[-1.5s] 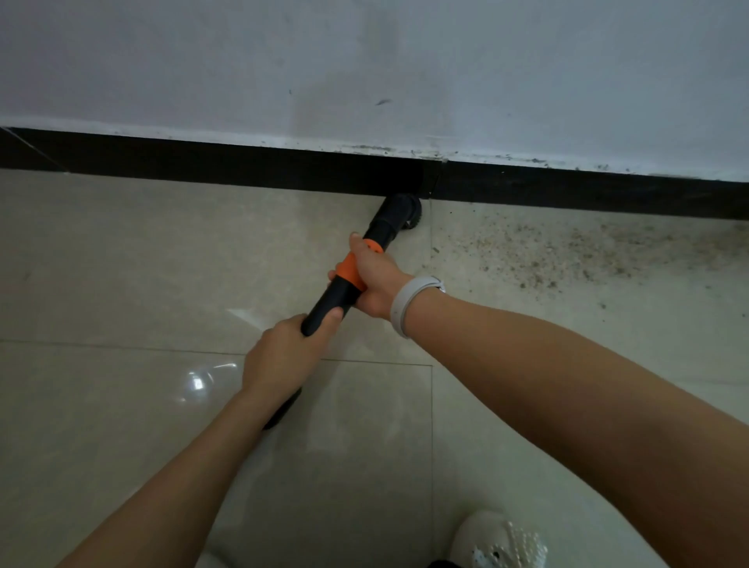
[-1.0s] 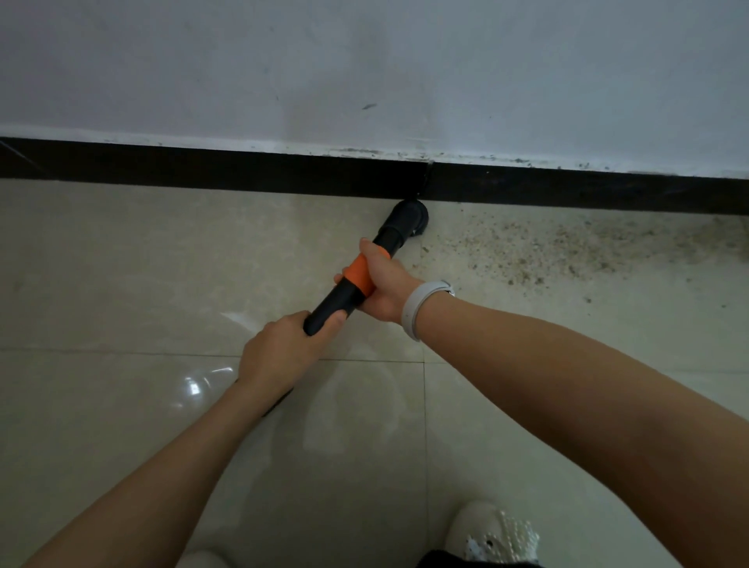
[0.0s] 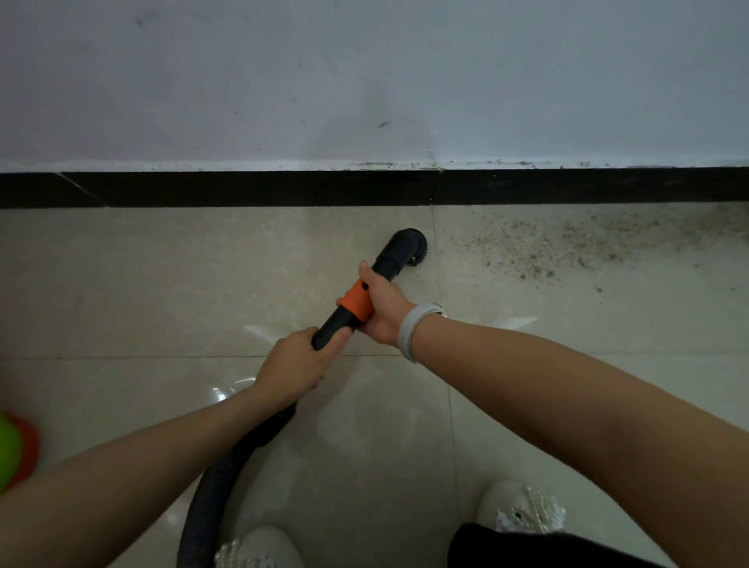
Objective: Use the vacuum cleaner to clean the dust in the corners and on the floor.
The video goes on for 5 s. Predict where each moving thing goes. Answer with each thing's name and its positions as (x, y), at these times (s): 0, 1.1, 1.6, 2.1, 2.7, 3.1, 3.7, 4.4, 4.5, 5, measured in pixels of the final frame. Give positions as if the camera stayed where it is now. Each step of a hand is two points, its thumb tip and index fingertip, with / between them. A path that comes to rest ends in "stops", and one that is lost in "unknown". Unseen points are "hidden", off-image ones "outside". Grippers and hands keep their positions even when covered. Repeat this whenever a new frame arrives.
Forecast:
black vacuum hose wand with orange collar and brush nozzle: (357, 300) (291, 353) (342, 393) (254, 404) (292, 436) (315, 354) (309, 312) (412, 253) (418, 254) (442, 261)
left hand: (348, 328)/(330, 353) (271, 395)/(260, 423) (318, 435)/(297, 457) (242, 447)/(234, 476) (272, 473)/(260, 499) (303, 381)/(292, 416) (298, 347)/(292, 379) (401, 278)/(384, 303) (407, 279)/(392, 303) (438, 300)/(419, 317)
right hand: (354, 265)/(354, 284) (304, 295)/(295, 325) (367, 344)/(355, 362) (264, 335)/(254, 368) (324, 372)/(300, 402) (330, 295)/(317, 319) (304, 279)/(309, 296) (404, 220)/(397, 239) (412, 220)/(404, 240) (433, 227)/(430, 249)

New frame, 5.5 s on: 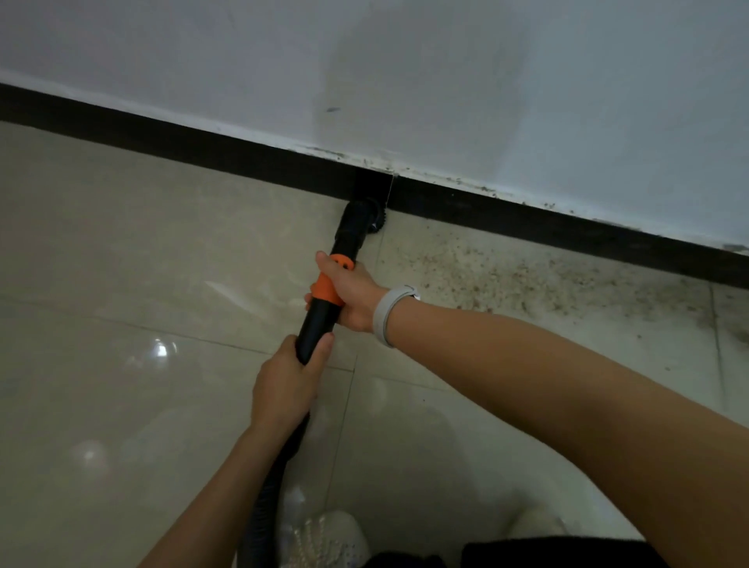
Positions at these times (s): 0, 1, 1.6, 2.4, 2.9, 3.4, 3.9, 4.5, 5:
black vacuum hose wand with orange collar and brush nozzle: (331, 282) (432, 299) (526, 306) (397, 290) (342, 318) (335, 364) (354, 299) (368, 322) (399, 319)
left hand: (325, 333)/(313, 356) (426, 348)/(405, 361) (507, 347)/(478, 352) (393, 345)/(369, 367) (339, 373)/(324, 401) (331, 426)/(317, 448) (348, 349)/(334, 373) (362, 376)/(349, 398) (392, 368)/(372, 388)
right hand: (309, 259)/(322, 269) (426, 271)/(424, 281) (518, 280)/(516, 292) (383, 262)/(384, 278) (324, 288)/(330, 304) (319, 332)/(327, 343) (341, 265)/(344, 287) (362, 288)/(364, 306) (394, 284)/(392, 303)

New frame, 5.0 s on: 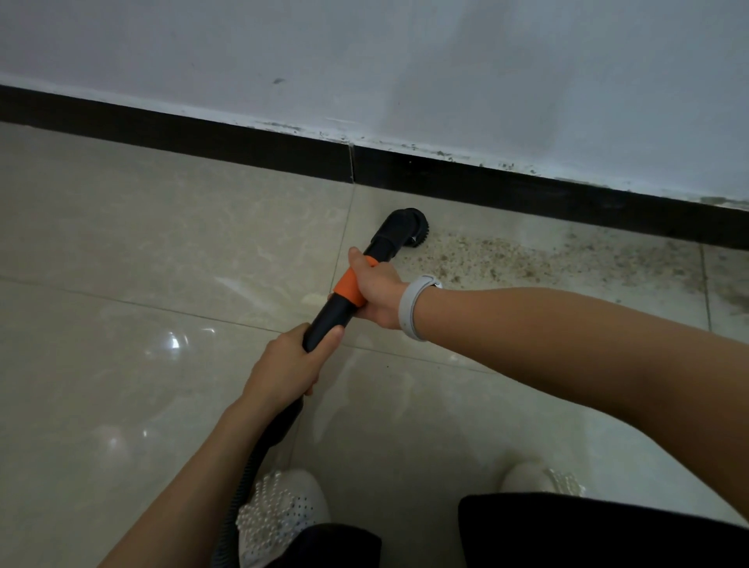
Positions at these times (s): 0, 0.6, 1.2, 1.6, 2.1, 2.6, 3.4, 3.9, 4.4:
black vacuum hose wand with orange collar and brush nozzle: (353, 283) (416, 280) (496, 283) (420, 260) (449, 270) (425, 274) (314, 320) (385, 304) (460, 304)
left hand: (340, 328)/(325, 349) (397, 319)/(375, 336) (478, 315)/(447, 328) (404, 299)/(371, 317) (431, 308)/(405, 321) (406, 314)/(375, 329) (297, 369)/(283, 393) (362, 348)/(341, 364) (435, 338)/(406, 349)
right hand: (350, 251)/(353, 272) (410, 249)/(412, 269) (495, 253)/(490, 272) (411, 234)/(411, 250) (442, 244)/(442, 258) (419, 245)/(418, 262) (317, 285)/(320, 298) (391, 274)/(390, 290) (469, 275)/(463, 288)

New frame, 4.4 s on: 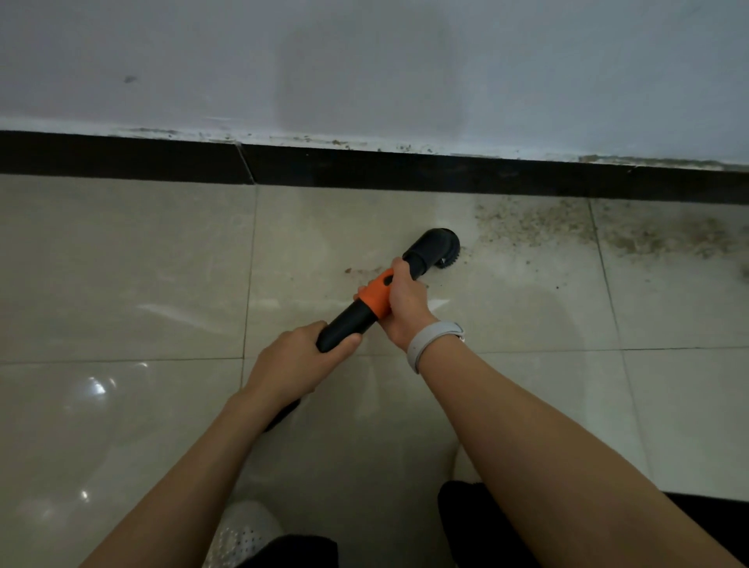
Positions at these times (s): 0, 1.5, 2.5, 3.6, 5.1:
black vacuum hose wand with orange collar and brush nozzle: (379, 294) (269, 359) (345, 327) (330, 368) (197, 475)
left hand: (358, 334)/(333, 351) (252, 399)/(237, 421) (329, 357)/(296, 377) (317, 397)/(291, 413) (230, 464)/(224, 436)
right hand: (385, 263)/(381, 277) (272, 319)/(269, 336) (355, 290)/(347, 308) (361, 307)/(352, 327) (382, 368)/(395, 332)

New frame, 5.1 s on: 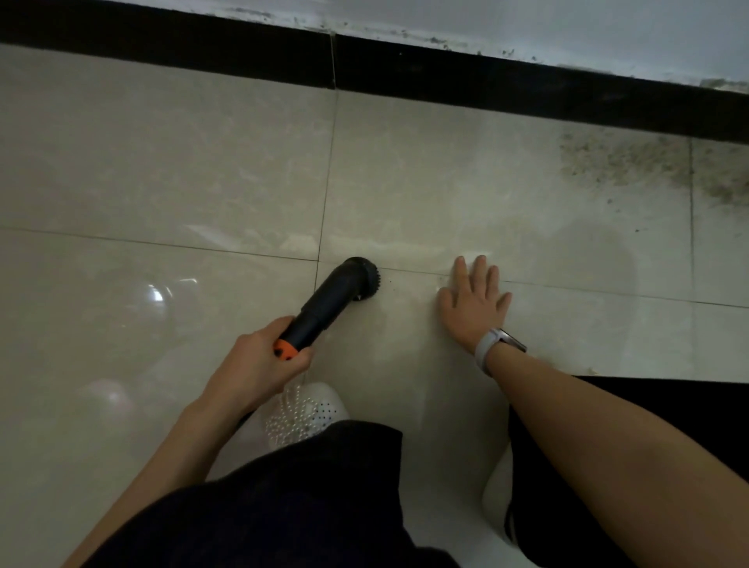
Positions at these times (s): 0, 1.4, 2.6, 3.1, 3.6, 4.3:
black vacuum hose wand with orange collar and brush nozzle: (284, 350) (320, 319) (347, 214) (480, 179) (541, 189) (555, 183)
left hand: (312, 347)/(307, 322) (346, 315)/(335, 290) (375, 207)/(345, 201) (475, 207)/(457, 211) (528, 217)/(499, 202) (518, 220)/(500, 199)
right hand: (447, 288)/(461, 257) (457, 250)/(461, 227) (412, 155)/(394, 182) (531, 102)/(526, 119) (567, 126)/(560, 140) (568, 146)/(577, 152)

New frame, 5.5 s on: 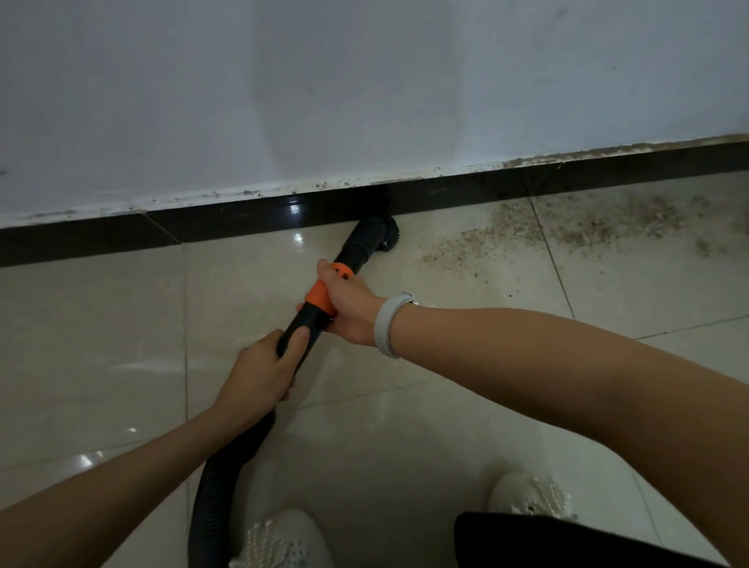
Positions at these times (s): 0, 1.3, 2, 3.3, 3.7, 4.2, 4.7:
black vacuum hose wand with orange collar and brush nozzle: (328, 290) (345, 295) (454, 354) (406, 293) (430, 298) (420, 264) (446, 275)
left hand: (302, 327)/(298, 356) (325, 328)/(318, 361) (419, 375)/(390, 389) (382, 325)/(355, 340) (405, 326)/(379, 345) (400, 297)/(372, 311) (426, 310)/(398, 311)
right hand: (313, 266)/(321, 279) (332, 263)/(334, 283) (445, 332)/(446, 343) (396, 274)/(399, 285) (422, 280)/(422, 289) (410, 250)/(414, 259) (430, 254)/(436, 264)

